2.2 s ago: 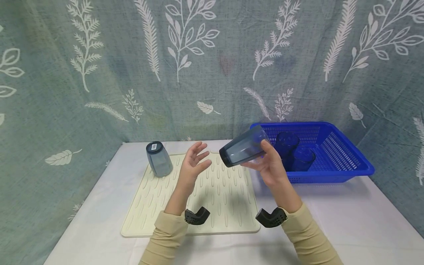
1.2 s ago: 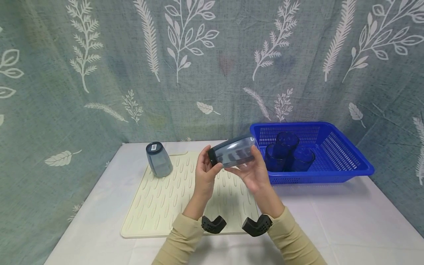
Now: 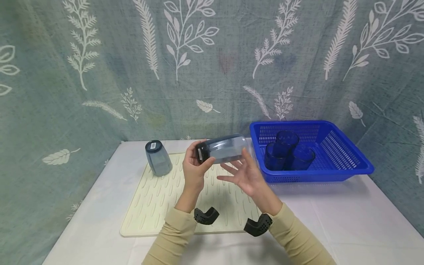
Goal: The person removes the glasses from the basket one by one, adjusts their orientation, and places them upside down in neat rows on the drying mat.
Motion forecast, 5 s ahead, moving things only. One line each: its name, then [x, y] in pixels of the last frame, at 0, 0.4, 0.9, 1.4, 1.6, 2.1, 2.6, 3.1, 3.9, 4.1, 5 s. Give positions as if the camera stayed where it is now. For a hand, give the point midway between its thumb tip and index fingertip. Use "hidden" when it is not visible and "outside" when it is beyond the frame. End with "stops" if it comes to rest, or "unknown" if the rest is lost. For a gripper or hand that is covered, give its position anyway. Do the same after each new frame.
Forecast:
translucent blue-gray drinking glass: [221, 149] [216, 148] [210, 148] [205, 147] [203, 147] [202, 149] [200, 150] [198, 153] [192, 156] [191, 156] [187, 159]
left hand: [201, 148] [196, 146] [191, 144] [189, 140] [189, 139] [190, 139] [190, 139] [189, 141] [185, 143] [184, 143] [181, 144]
right hand: [230, 146] [234, 149] [236, 149] [239, 145] [239, 144] [245, 143] [250, 143] [259, 143] [281, 143] [287, 144] [292, 149]

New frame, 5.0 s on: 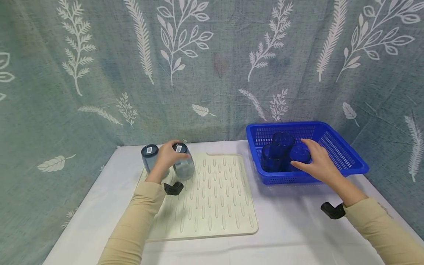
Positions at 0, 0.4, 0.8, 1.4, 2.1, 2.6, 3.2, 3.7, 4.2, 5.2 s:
translucent blue-gray drinking glass: [297, 158] [297, 158] [297, 158] [297, 158] [297, 158] [297, 158] [297, 158] [297, 158] [298, 157] [305, 149]
left hand: [177, 147] [177, 148] [177, 148] [177, 147] [177, 147] [175, 143] [179, 153] [180, 161] [179, 164] [185, 165]
right hand: [288, 150] [287, 151] [287, 151] [288, 149] [290, 152] [289, 154] [289, 155] [289, 154] [292, 152] [303, 138]

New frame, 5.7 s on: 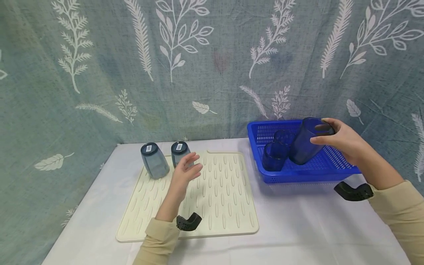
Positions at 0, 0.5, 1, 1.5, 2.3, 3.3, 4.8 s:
translucent blue-gray drinking glass: [308, 141] [294, 137] [275, 137] [256, 142] [238, 144] [229, 144] [220, 146]
left hand: [190, 159] [197, 155] [203, 154] [207, 153] [210, 150] [204, 146] [194, 145]
right hand: [308, 128] [296, 123] [278, 123] [260, 128] [245, 134] [236, 136] [236, 141]

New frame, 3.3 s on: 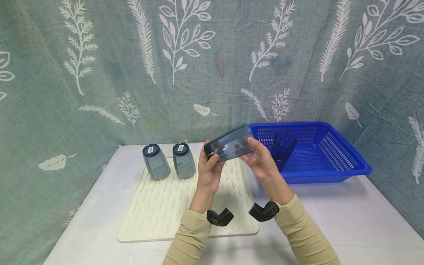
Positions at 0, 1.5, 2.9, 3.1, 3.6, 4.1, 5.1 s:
translucent blue-gray drinking glass: [230, 144] [221, 147] [214, 151] [214, 150] [214, 151] [213, 154] [216, 157]
left hand: [206, 147] [196, 146] [199, 141] [200, 140] [202, 140] [205, 142] [210, 146]
right hand: [237, 137] [237, 142] [273, 140] [276, 141] [278, 143] [277, 149] [273, 153]

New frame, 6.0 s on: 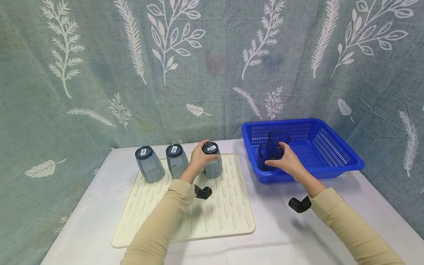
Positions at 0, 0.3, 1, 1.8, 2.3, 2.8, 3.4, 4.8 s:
translucent blue-gray drinking glass: [268, 157] [268, 157] [269, 157] [269, 157] [270, 157] [271, 155] [274, 149] [260, 135]
left hand: [206, 147] [207, 148] [206, 147] [204, 143] [201, 143] [197, 143] [198, 146] [202, 149]
right hand: [265, 152] [265, 151] [264, 151] [263, 151] [264, 151] [266, 148] [270, 138] [258, 120]

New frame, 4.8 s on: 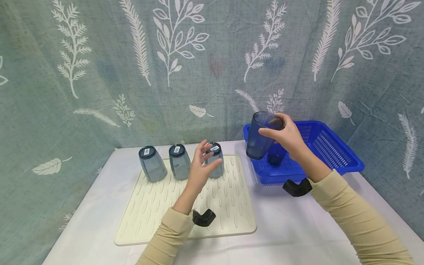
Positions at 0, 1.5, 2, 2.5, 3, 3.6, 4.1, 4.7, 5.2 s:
translucent blue-gray drinking glass: [262, 135] [233, 139] [225, 142] [221, 145] [217, 146] [210, 149] [205, 151] [200, 159] [186, 160]
left hand: [205, 149] [197, 145] [198, 147] [197, 145] [194, 146] [189, 144] [187, 145] [188, 150] [176, 150]
right hand: [260, 121] [243, 132] [234, 136] [230, 135] [226, 137] [219, 147] [222, 151] [222, 158] [225, 160]

